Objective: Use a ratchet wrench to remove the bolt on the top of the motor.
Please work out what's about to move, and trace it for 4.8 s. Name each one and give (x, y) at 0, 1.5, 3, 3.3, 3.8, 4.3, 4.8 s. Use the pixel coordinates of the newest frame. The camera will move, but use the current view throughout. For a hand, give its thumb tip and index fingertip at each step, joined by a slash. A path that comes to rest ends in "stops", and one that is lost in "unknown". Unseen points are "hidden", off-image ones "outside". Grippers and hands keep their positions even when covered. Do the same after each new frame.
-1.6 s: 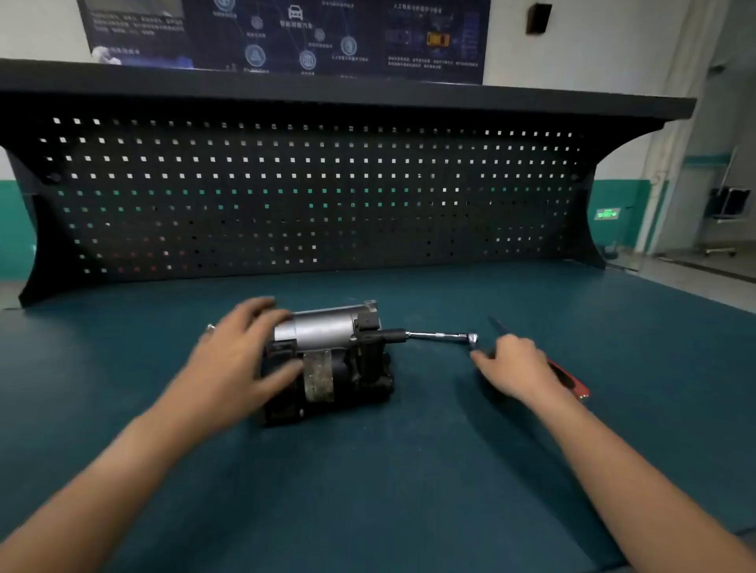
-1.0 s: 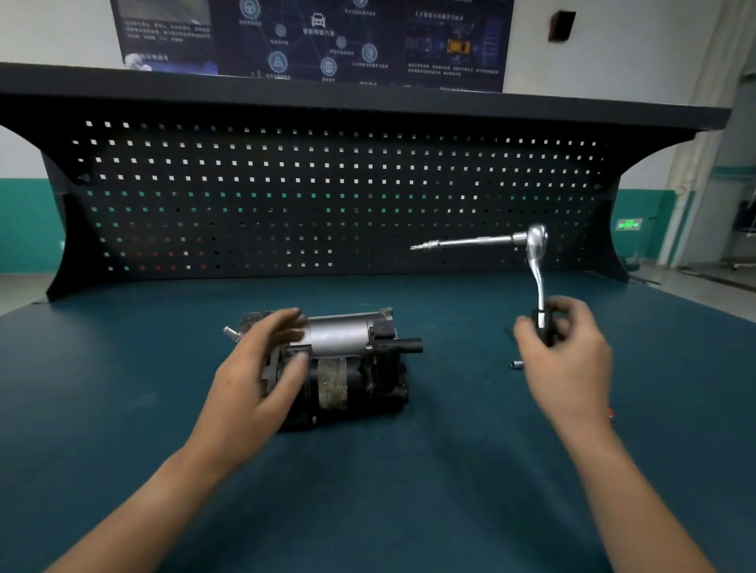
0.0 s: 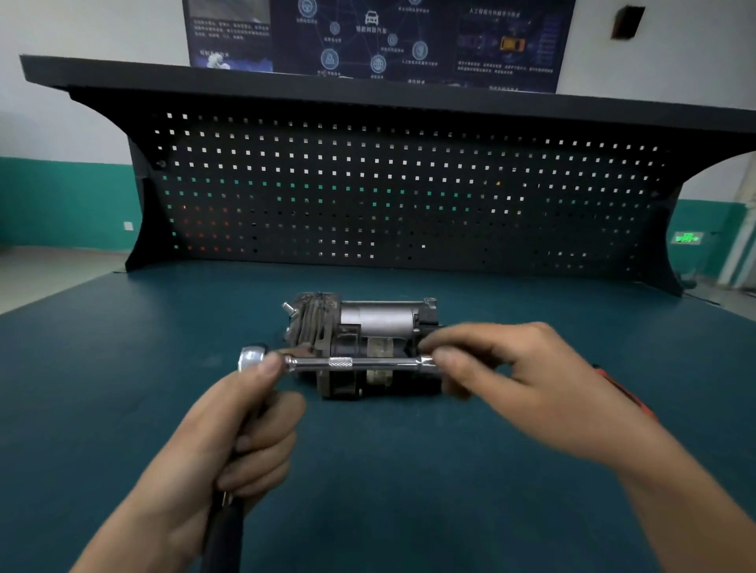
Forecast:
ratchet wrench with extension bar: (253, 362) (293, 333) (307, 367) (306, 365) (297, 364) (296, 365) (303, 361)
socket bit with dark tip: hidden (510, 362) (422, 355) (423, 350) (423, 363) (424, 361) (424, 346)
left hand: (276, 346)/(248, 408) (301, 310)/(276, 340) (324, 348)/(311, 359) (320, 346)/(308, 360) (327, 349)/(326, 368) (329, 352)/(323, 374) (315, 336)/(310, 354)
right hand: (417, 349)/(407, 348) (512, 362)/(512, 359) (421, 359)/(421, 352) (425, 356)/(426, 344) (422, 368)/(424, 363) (424, 368)/(426, 363) (427, 368)/(410, 353)

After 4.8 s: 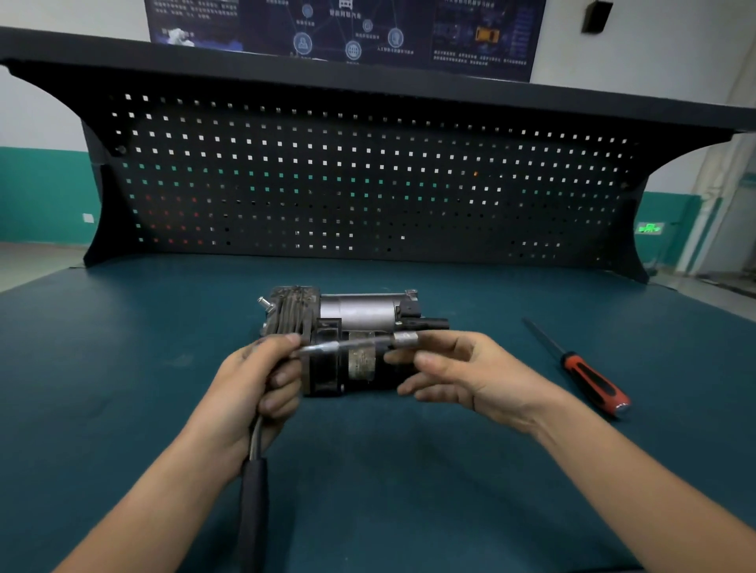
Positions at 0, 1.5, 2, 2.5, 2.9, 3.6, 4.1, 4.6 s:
ratchet wrench with extension bar: (281, 359) (317, 357) (256, 355) (201, 337) (220, 314) (190, 228) (285, 221) (296, 216)
silver and black motor assembly: (347, 337) (356, 349) (333, 359) (321, 357) (350, 365) (372, 366) stops
socket bit with dark tip: (408, 339) hidden hidden (257, 312) (287, 303) (281, 235) (310, 282) (320, 286)
left hand: (294, 332)/(288, 351) (380, 384)/(341, 339) (296, 370)/(276, 336) (230, 338)/(214, 337) (242, 316)/(238, 309) (226, 210)/(202, 241) (300, 231)/(279, 239) (310, 228)/(297, 237)
right hand: (411, 362)/(394, 347) (391, 332)/(364, 314) (379, 339)/(363, 319) (362, 300)/(387, 288) (406, 351)/(435, 338) (414, 348)/(441, 322) (313, 276)/(301, 263) (313, 270)/(309, 269)

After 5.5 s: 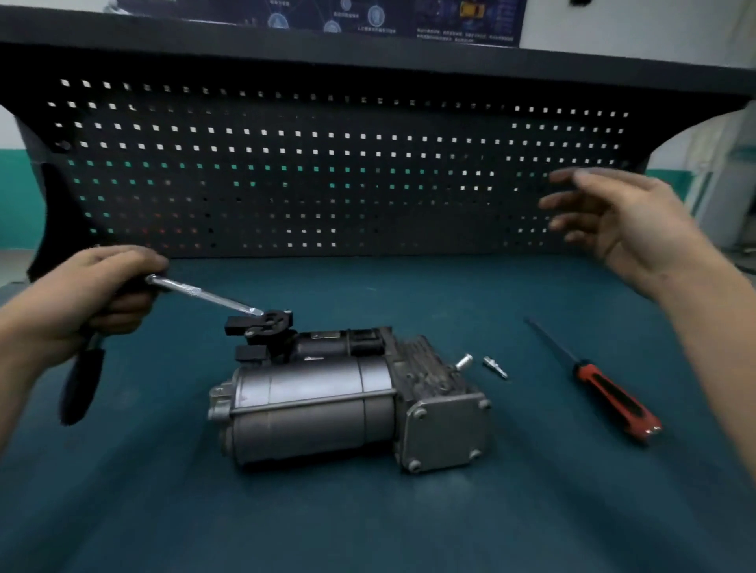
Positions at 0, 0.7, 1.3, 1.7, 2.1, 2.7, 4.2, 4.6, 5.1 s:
ratchet wrench with extension bar: (142, 284) (123, 327) (104, 322) (106, 325) (136, 321) (161, 327) (129, 325) (95, 253) (178, 226)
silver and black motor assembly: (345, 399) (345, 399) (347, 380) (336, 383) (310, 401) (310, 401) (310, 401) (337, 384) (331, 401)
socket bit with dark tip: hidden hidden hidden hidden (340, 297) (318, 323) (299, 336) (242, 283) (272, 300)
left hand: (163, 253)/(143, 285) (141, 297)/(133, 338) (118, 298)/(113, 329) (121, 299)/(118, 329) (151, 292)/(139, 325) (175, 296)/(164, 328) (192, 297)/(167, 337) (126, 248)/(128, 260) (210, 228)/(202, 246)
right hand: (570, 171)/(551, 173) (450, 360)/(442, 368) (324, 301)/(351, 317) (309, 339)/(327, 332) (331, 297)/(313, 288) (310, 326)/(309, 307) (304, 349)/(298, 337) (323, 380)/(347, 322) (281, 422)/(348, 361)

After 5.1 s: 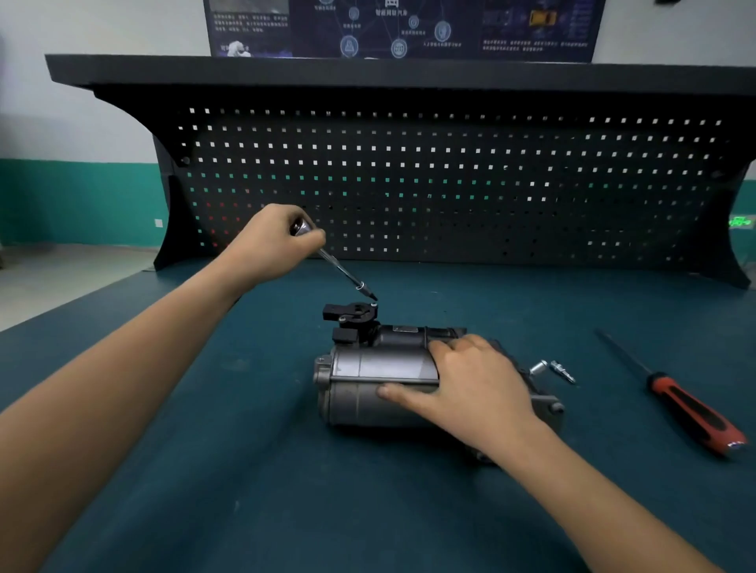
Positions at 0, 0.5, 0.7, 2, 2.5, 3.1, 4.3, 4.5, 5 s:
ratchet wrench with extension bar: (300, 227) (305, 222) (315, 220) (354, 202) (372, 194) (358, 196) (393, 203) (384, 199) (378, 201)
left hand: (323, 229)/(317, 243) (326, 228)/(319, 241) (337, 227)/(329, 237) (365, 207)/(343, 216) (408, 182)/(371, 201) (319, 191)/(287, 204) (383, 192)/(343, 208) (338, 138)/(324, 155) (286, 146)/(287, 150)
right hand: (376, 389)/(426, 349) (375, 389)/(425, 351) (375, 390)/(425, 353) (378, 394)/(423, 353) (372, 258)/(388, 283) (364, 250)/(357, 260) (369, 259)/(365, 268) (370, 262)/(363, 270) (365, 264)/(360, 268)

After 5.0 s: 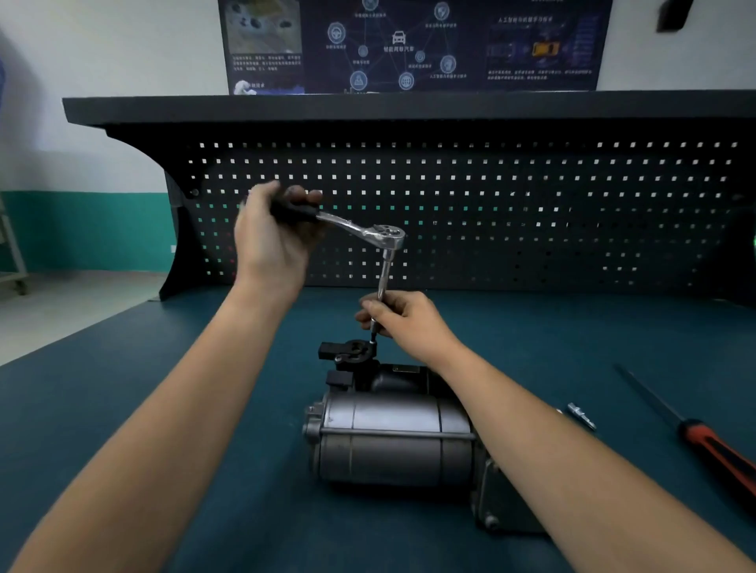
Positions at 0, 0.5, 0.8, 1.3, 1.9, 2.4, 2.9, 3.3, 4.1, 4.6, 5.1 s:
ratchet wrench with extension bar: (374, 235) (398, 231) (350, 225) (381, 229) (353, 223) (372, 229) (347, 225) (358, 225) (347, 225) (353, 229) (376, 226)
left hand: (278, 183)/(278, 187) (367, 215)/(376, 218) (267, 210)/(269, 208) (309, 201)/(314, 204) (250, 204)/(274, 205) (316, 221)/(317, 220) (244, 218)/(256, 214) (266, 202)/(280, 205) (264, 212)/(289, 209) (251, 208)/(269, 201) (323, 213)/(306, 200)
right hand: (363, 300)/(357, 304) (368, 298)/(364, 287) (362, 307)/(356, 305) (375, 308)/(364, 302) (365, 303)/(362, 290) (370, 309)/(359, 298) (368, 312)/(358, 309) (365, 307)/(356, 317) (366, 308)/(354, 316) (365, 308)/(355, 313) (359, 269)/(356, 274)

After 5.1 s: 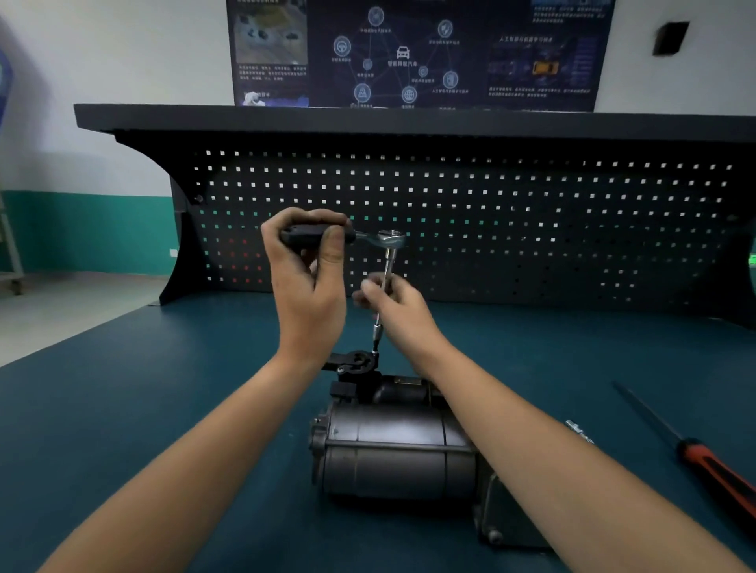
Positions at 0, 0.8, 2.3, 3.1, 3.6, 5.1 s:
ratchet wrench with extension bar: (383, 240) (364, 246) (371, 237) (357, 238) (372, 244) (364, 236)
left hand: (333, 226)/(318, 214) (379, 283)/(376, 268) (274, 206)/(295, 201) (266, 213)/(285, 208) (372, 255)/(354, 237) (271, 203)/(289, 210)
right hand: (364, 281)/(360, 286) (348, 278)/(355, 299) (352, 268)/(369, 298) (342, 276)/(366, 301) (352, 271)/(347, 311) (347, 275)/(368, 300)

